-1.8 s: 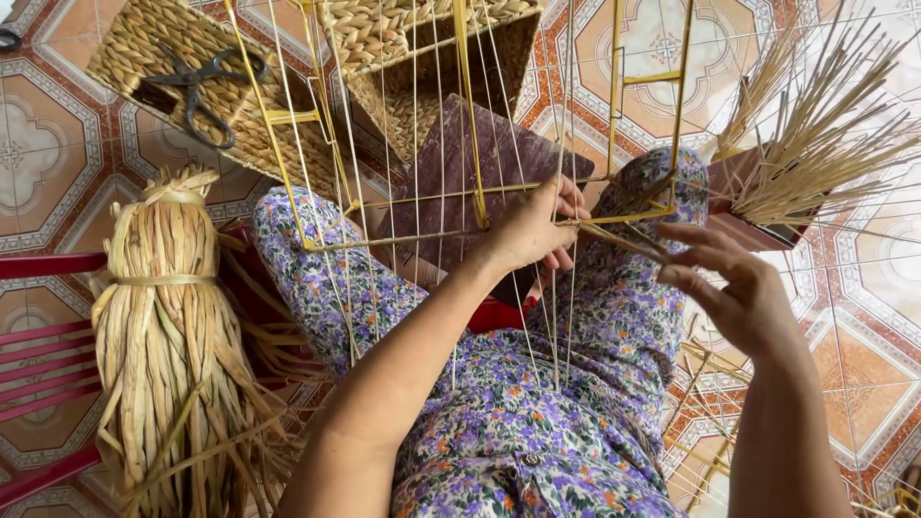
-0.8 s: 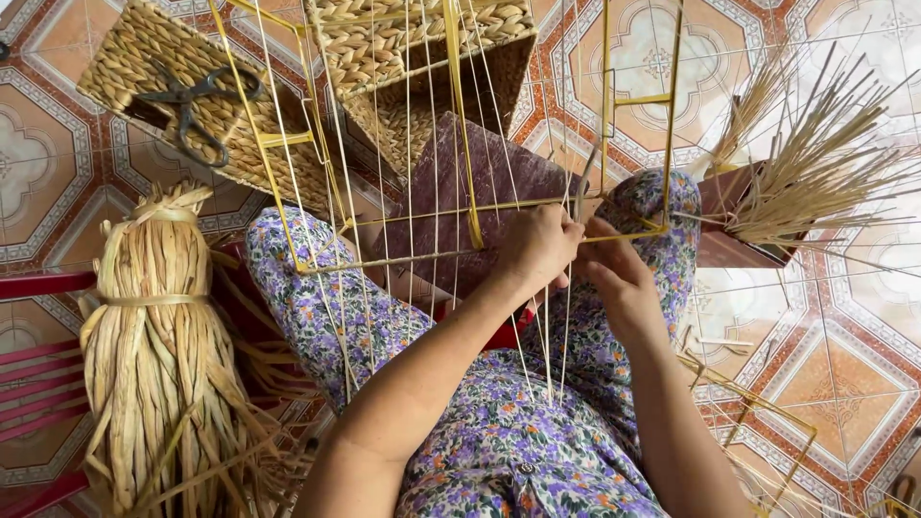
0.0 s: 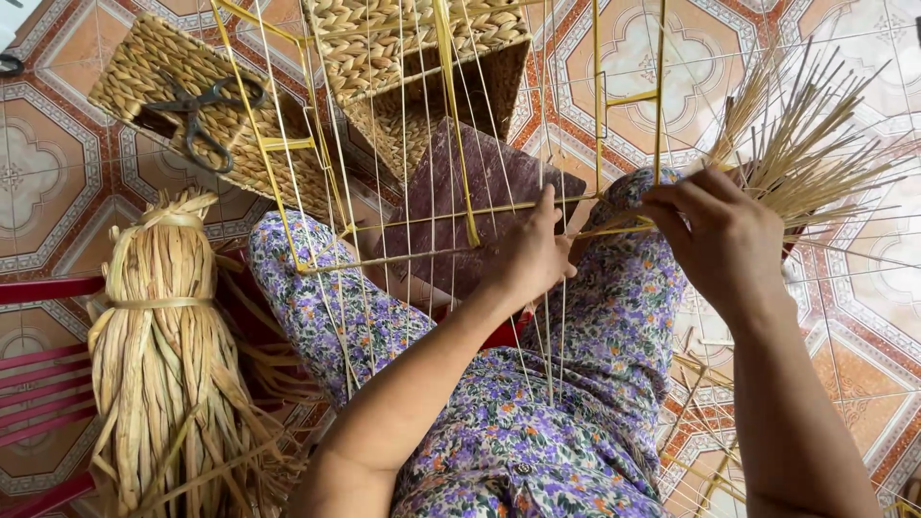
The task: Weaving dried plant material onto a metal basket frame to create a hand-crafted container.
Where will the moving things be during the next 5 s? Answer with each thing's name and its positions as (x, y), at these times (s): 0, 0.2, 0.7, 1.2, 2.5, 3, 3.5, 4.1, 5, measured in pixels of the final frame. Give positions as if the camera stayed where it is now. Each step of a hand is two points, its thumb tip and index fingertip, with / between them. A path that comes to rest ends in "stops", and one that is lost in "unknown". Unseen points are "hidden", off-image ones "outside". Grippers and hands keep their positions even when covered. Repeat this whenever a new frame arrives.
yellow wire basket frame: (455, 112) (448, 135) (450, 127) (447, 121) (450, 123) (447, 107) (447, 107) (447, 107) (455, 112)
brown dried water hyacinth strand: (633, 216) (607, 192) (662, 118) (659, 118) (646, 119) (682, 104) (682, 104) (682, 104) (639, 105)
thin pale reed stick: hidden hidden hidden (796, 162) hidden hidden hidden (873, 24) (697, 117)
left hand: (565, 238)/(557, 198) (578, 240)/(572, 226) (578, 230)/(576, 242) (573, 233)/(570, 243) (574, 233)/(566, 224) (726, 131)/(719, 29) outside (566, 177)/(574, 151) (582, 218)/(574, 223)
right hand: (641, 209)/(649, 201) (613, 161)/(616, 162) (725, 265)/(731, 259) (715, 238)/(733, 240) (876, 14)/outside unknown

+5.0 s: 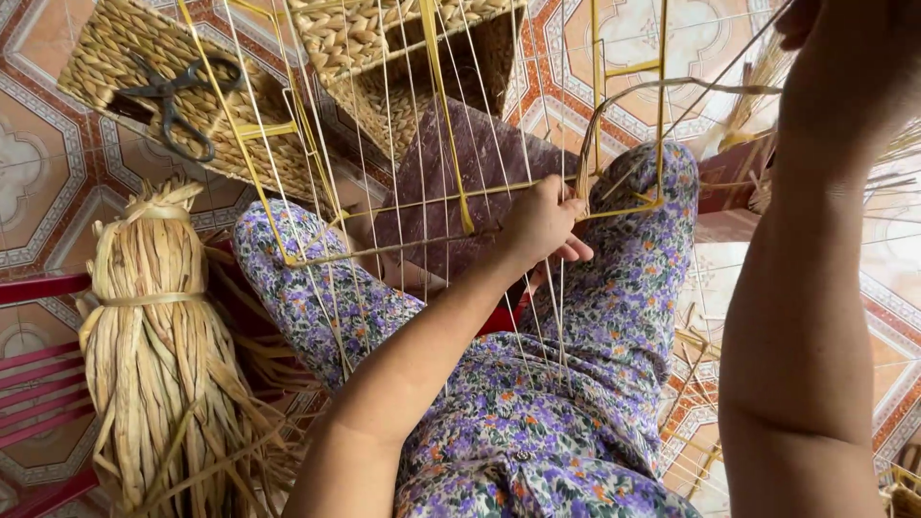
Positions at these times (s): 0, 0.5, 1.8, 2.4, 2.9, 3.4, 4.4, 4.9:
brown dried water hyacinth strand: (640, 86) (613, 103) (618, 119) (615, 220) (653, 95) (605, 207) (617, 184) (641, 150)
thin pale reed stick: (702, 95) (584, 232) (584, 234) (585, 240) (585, 240) (582, 245) (584, 268) (577, 271)
left hand: (583, 204)/(575, 209) (580, 197)/(578, 198) (572, 192)/(570, 189) (583, 187)/(586, 201) (594, 194)/(578, 194) (590, 198)/(580, 219) (604, 219)/(597, 198) (591, 199)/(589, 210)
right hand: outside/(730, 9) (594, 116)/(596, 108) (600, 229)/(599, 195) (625, 226)/(622, 231) (716, 163)/(666, 188) (599, 224)/(594, 202) (644, 157)/(618, 160) (770, 89)/(770, 40)

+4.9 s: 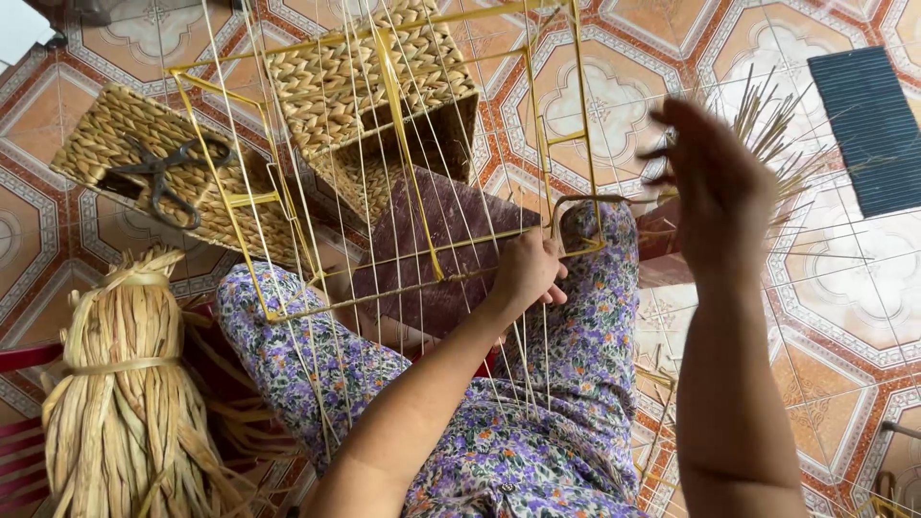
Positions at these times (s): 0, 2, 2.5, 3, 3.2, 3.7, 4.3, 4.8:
thin pale reed stick: hidden (666, 83) (701, 143) (703, 246) (693, 244) (725, 191) (626, 245) (608, 251)
left hand: (551, 241)/(551, 252) (495, 268)/(504, 268) (469, 289)/(479, 293) (444, 286)/(459, 285) (496, 300)/(508, 299) (521, 324)/(533, 328) (527, 332)/(539, 341) (525, 339)/(536, 345)
right hand: (678, 145)/(672, 108) outside unknown

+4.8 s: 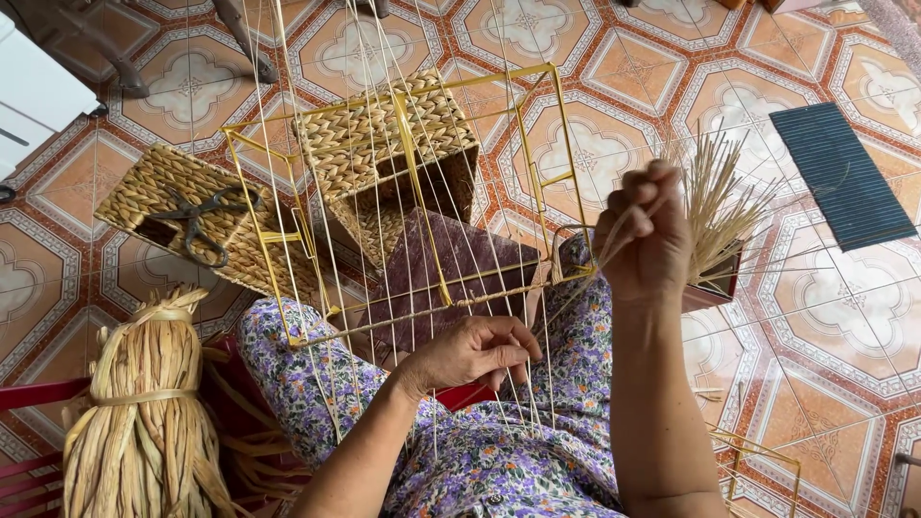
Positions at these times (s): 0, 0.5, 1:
thin pale reed stick: (597, 268) (519, 265) (526, 281)
left hand: (525, 353)/(536, 359) (486, 246)/(512, 243) (523, 260)/(540, 250)
right hand: (675, 175)/(656, 184) (569, 280)/(555, 272) (553, 303)/(536, 301)

